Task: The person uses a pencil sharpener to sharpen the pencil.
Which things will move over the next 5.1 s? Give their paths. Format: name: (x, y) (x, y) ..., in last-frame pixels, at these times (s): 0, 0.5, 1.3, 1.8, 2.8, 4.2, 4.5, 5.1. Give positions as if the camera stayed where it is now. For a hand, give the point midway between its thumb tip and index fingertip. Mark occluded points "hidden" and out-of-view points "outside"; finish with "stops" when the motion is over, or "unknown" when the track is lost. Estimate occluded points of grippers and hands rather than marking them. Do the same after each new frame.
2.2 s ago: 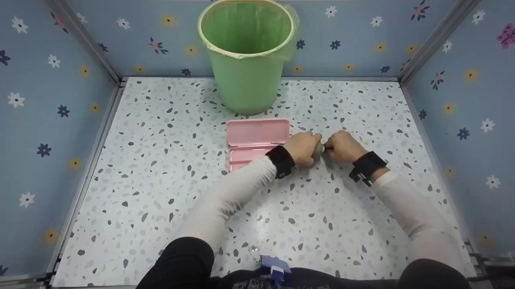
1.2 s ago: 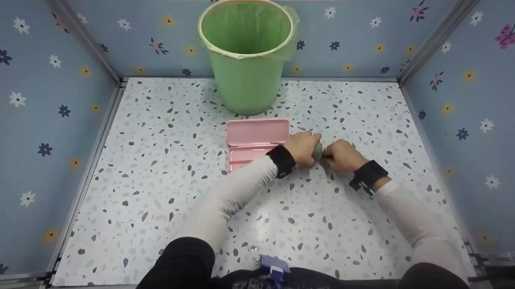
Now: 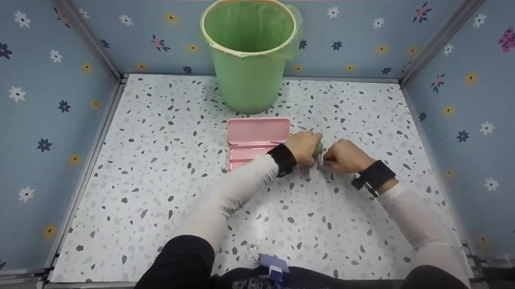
right hand: (318, 161) (322, 159) (323, 154) (324, 148) (324, 139) (321, 136) (319, 138) (319, 148)

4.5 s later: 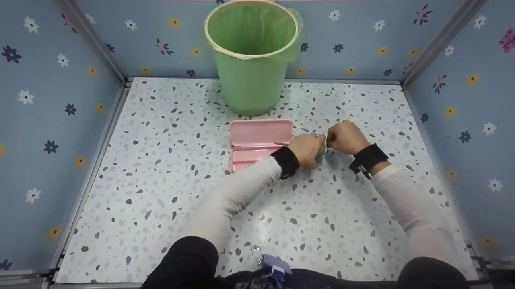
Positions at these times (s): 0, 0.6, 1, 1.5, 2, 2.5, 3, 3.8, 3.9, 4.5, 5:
right hand: (321, 140) (321, 150) (319, 154) (319, 157) (320, 159) (319, 161) (324, 159) (325, 149) (326, 148) (327, 145) (327, 141)

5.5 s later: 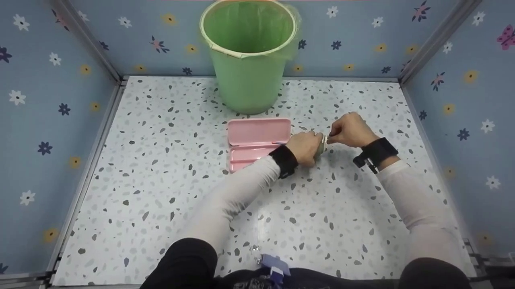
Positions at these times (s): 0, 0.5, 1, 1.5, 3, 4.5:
right hand: (324, 137) (321, 137) (320, 141) (318, 145) (318, 159) (325, 155)

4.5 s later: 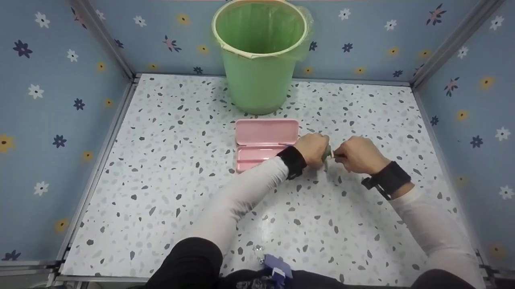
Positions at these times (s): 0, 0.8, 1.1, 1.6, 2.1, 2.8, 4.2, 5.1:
right hand: (333, 157) (333, 143) (326, 141) (327, 145) (331, 152) (327, 158) (330, 159) (332, 147)

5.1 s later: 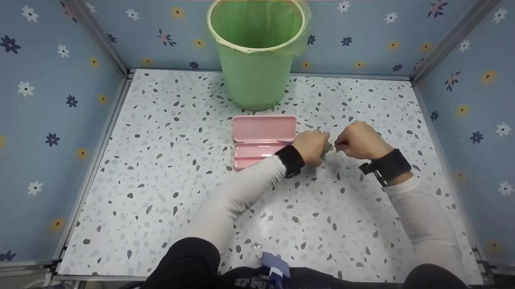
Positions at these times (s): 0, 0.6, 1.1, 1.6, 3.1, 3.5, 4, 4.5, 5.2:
right hand: (330, 144) (330, 137) (328, 133) (325, 141) (327, 160) (328, 160) (334, 151) (330, 145) (331, 141)

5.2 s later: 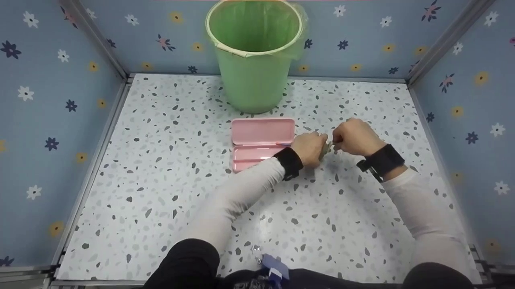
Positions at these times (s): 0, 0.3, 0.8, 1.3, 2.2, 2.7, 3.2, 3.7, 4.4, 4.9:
right hand: (329, 143) (327, 138) (326, 145) (325, 151) (322, 160) (328, 159) (326, 150) (328, 144) (326, 135) (322, 139)

